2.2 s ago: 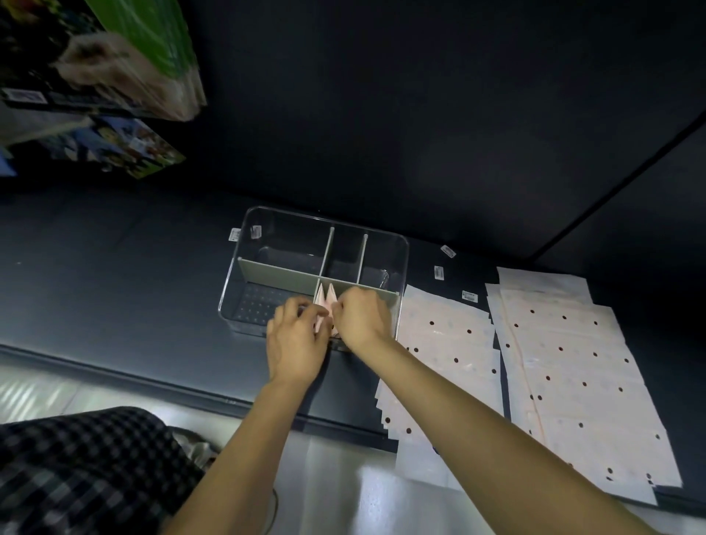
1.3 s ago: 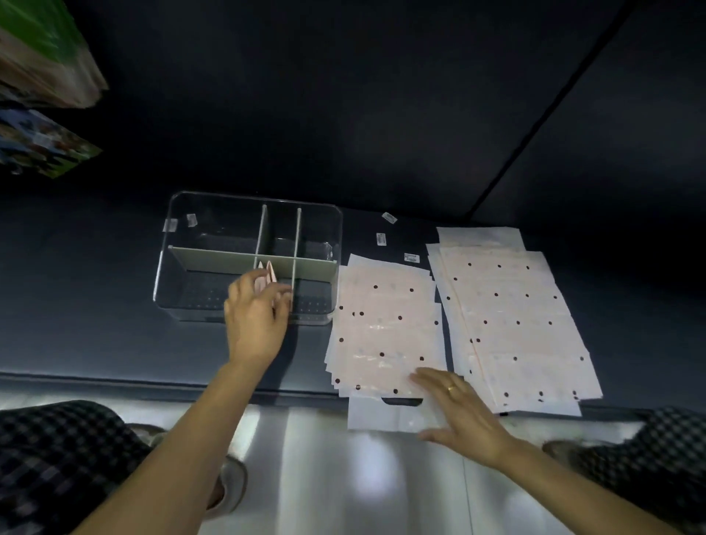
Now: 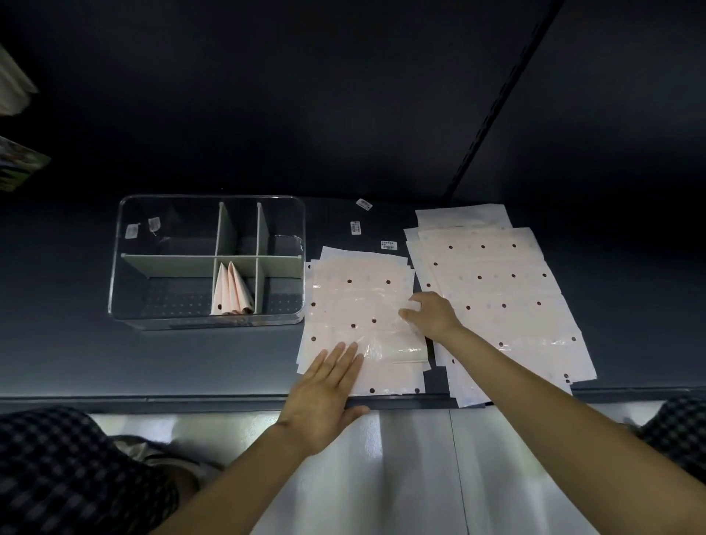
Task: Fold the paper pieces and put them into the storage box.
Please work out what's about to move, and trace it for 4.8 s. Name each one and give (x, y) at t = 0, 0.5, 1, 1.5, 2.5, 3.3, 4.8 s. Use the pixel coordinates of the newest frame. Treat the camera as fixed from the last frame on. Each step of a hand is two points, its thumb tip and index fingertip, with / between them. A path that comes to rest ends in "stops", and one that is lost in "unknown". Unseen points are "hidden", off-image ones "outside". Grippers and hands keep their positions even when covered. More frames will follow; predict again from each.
pink polka-dot sheet: (365, 329) (367, 330) (374, 329) (377, 324) (375, 313) (381, 314) (382, 349)
left hand: (368, 401)/(355, 359) (367, 404)/(361, 349) (363, 364)/(353, 323) (338, 328)/(337, 331) (372, 364)/(358, 318) (368, 320)/(364, 304) (369, 307)/(373, 318)
right hand: (400, 308)/(406, 302) (380, 404)/(386, 352) (408, 354)/(393, 321) (408, 317)/(418, 324) (350, 342)/(343, 309) (402, 306)/(394, 302) (393, 312)/(379, 309)

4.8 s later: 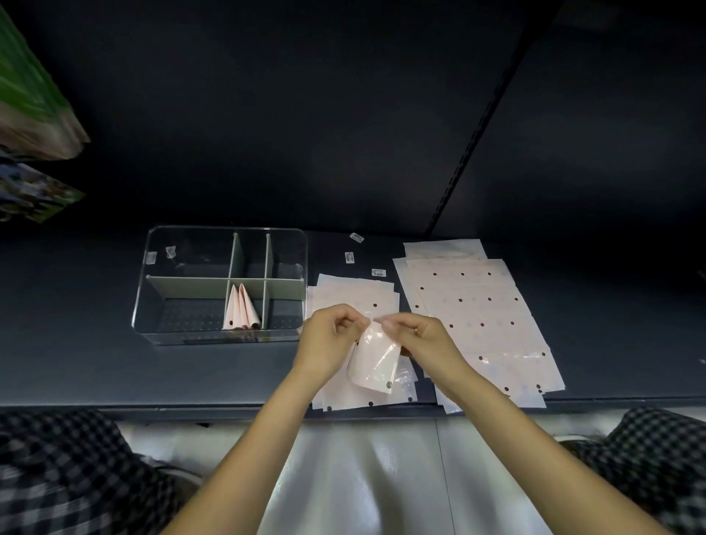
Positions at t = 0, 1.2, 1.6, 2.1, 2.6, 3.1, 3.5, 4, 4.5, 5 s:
pink polka-dot sheet: (375, 355) (277, 298) (254, 306) stops
pink polka-dot sheet: hidden (358, 349) (358, 349) (358, 349) (358, 349) (369, 357) (361, 345) (358, 346) (362, 356) (360, 347)
left hand: (364, 318)/(367, 327) (246, 308)/(243, 308) (234, 310)/(235, 305) (244, 318)/(244, 309) (361, 429)/(359, 376) (347, 351)/(349, 340) (361, 386)/(352, 347) (363, 400)/(356, 357) (358, 397)/(356, 356) (348, 367)/(342, 333)
right hand: (384, 322)/(372, 320) (280, 285)/(280, 291) (262, 290)/(262, 298) (305, 323)/(298, 314) (403, 435)/(398, 407) (405, 344)/(402, 351) (388, 316)/(384, 322) (390, 313)/(391, 311) (391, 394)/(392, 357) (404, 373)/(386, 349)

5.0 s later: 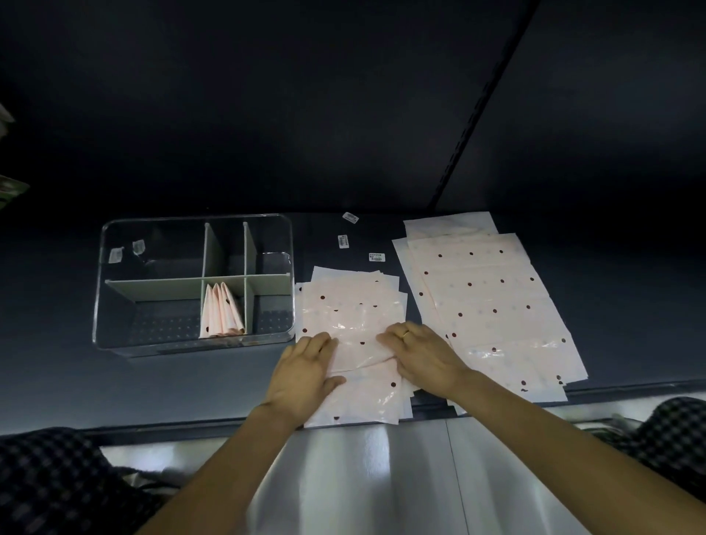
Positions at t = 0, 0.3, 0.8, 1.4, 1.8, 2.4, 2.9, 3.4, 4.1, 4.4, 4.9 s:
pink polka-dot sheet: (360, 340) (363, 341) (361, 342) (365, 339) (356, 339) (375, 333) (372, 322) (376, 355) (366, 348) (341, 312) (295, 291)
left hand: (345, 370)/(337, 330) (327, 371)/(339, 351) (328, 353)/(323, 337) (366, 389)/(353, 336) (364, 389)/(368, 348) (364, 354)/(357, 328) (363, 327)/(373, 328) (349, 331)/(356, 331) (352, 324)/(354, 326) (320, 323)/(322, 327) (238, 311)/(243, 304)
right hand: (409, 371)/(387, 345) (395, 359)/(381, 332) (395, 330)/(419, 343) (397, 327)/(408, 335) (361, 366)/(361, 327) (391, 325)/(380, 323) (381, 321)/(376, 326) (391, 329)/(386, 329) (366, 316)/(363, 319) (360, 294)/(368, 292) (294, 287)/(298, 288)

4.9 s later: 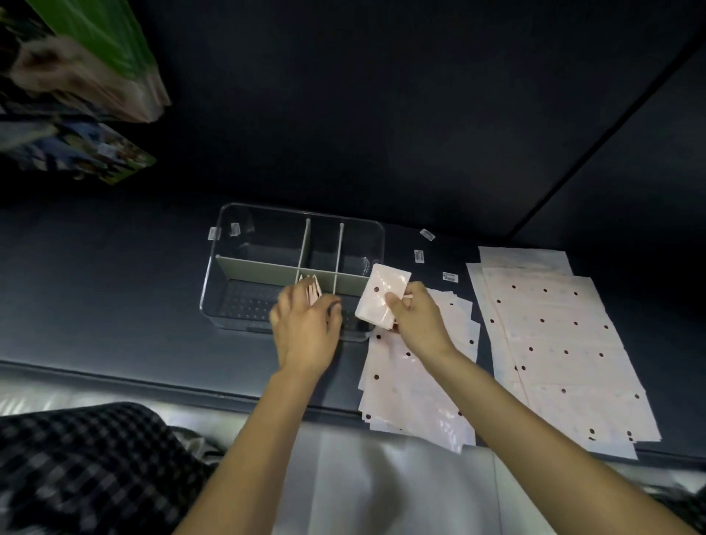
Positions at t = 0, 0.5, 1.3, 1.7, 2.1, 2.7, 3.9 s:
pink polka-dot sheet: (382, 296) (333, 294) (324, 300) stops
pink polka-dot sheet: (417, 381) (417, 381) (417, 381) (419, 370) (422, 376) (444, 355) (434, 363)
left hand: (333, 304)/(334, 299) (311, 309)/(314, 302) (320, 310)/(314, 293) (406, 357)/(399, 346) (406, 426)/(412, 395) (447, 366)/(439, 338) (422, 405)/(424, 370)
right hand: (388, 292)/(391, 294) (337, 285)/(338, 291) (319, 292)/(331, 311) (431, 404)/(434, 376) (461, 437)/(450, 425) (488, 337)/(487, 351) (476, 409)/(479, 398)

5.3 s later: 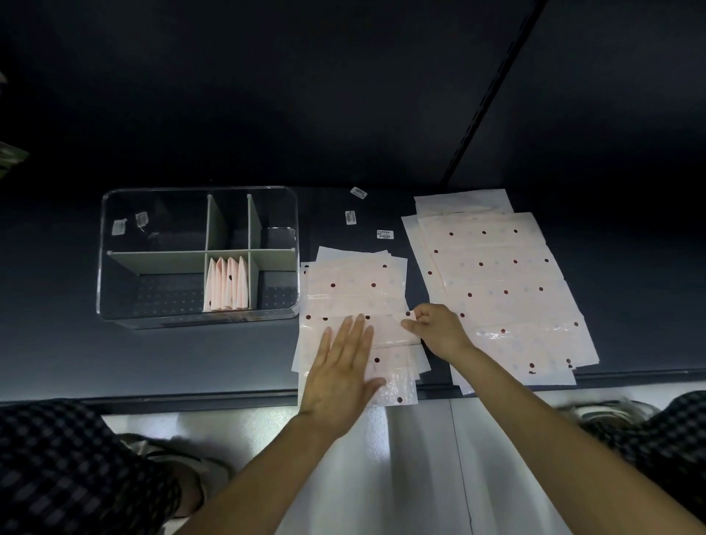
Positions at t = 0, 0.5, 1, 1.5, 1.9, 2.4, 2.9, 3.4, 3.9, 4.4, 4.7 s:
pink polka-dot sheet: (370, 331) (364, 330) (366, 336) (383, 317) (364, 316) (375, 309) (378, 339) (369, 336) (368, 315) (306, 288) (280, 277)
left hand: (385, 373)/(368, 321) (374, 381)/(361, 330) (353, 376)/(355, 335) (367, 313)/(362, 343) (359, 303)/(365, 311) (352, 313)/(351, 306) (344, 313)/(356, 311) (345, 299)/(359, 293) (357, 320)/(356, 321) (298, 304)/(298, 296) (245, 288)/(227, 270)
right hand: (402, 320)/(424, 327) (354, 353)/(351, 317) (397, 354)/(401, 317) (400, 289)/(399, 273) (378, 313)/(374, 315) (385, 310)/(383, 307) (391, 311)/(387, 315) (375, 310)/(368, 295) (379, 288)/(375, 288) (317, 278)/(308, 295) (288, 265)/(291, 276)

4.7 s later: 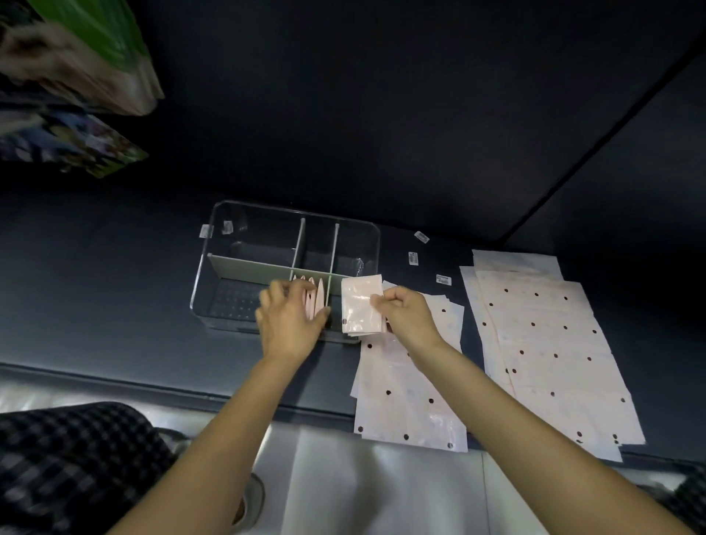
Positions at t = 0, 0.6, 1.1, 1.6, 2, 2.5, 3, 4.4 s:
pink polka-dot sheet: (362, 304) (349, 299) (332, 297) (319, 301) stops
left hand: (323, 308)/(309, 289) (326, 335)/(314, 312) (314, 337)/(302, 308) (317, 332)/(313, 298) (317, 330)/(320, 297) (385, 446)/(399, 394) (392, 413)/(390, 409) (411, 441)/(401, 376)
right hand: (372, 295)/(375, 305) (359, 288)/(361, 295) (339, 286)/(341, 290) (319, 292)/(324, 309) (343, 313)/(346, 309) (441, 458)/(433, 412) (460, 427)/(449, 421) (447, 351)/(440, 337)

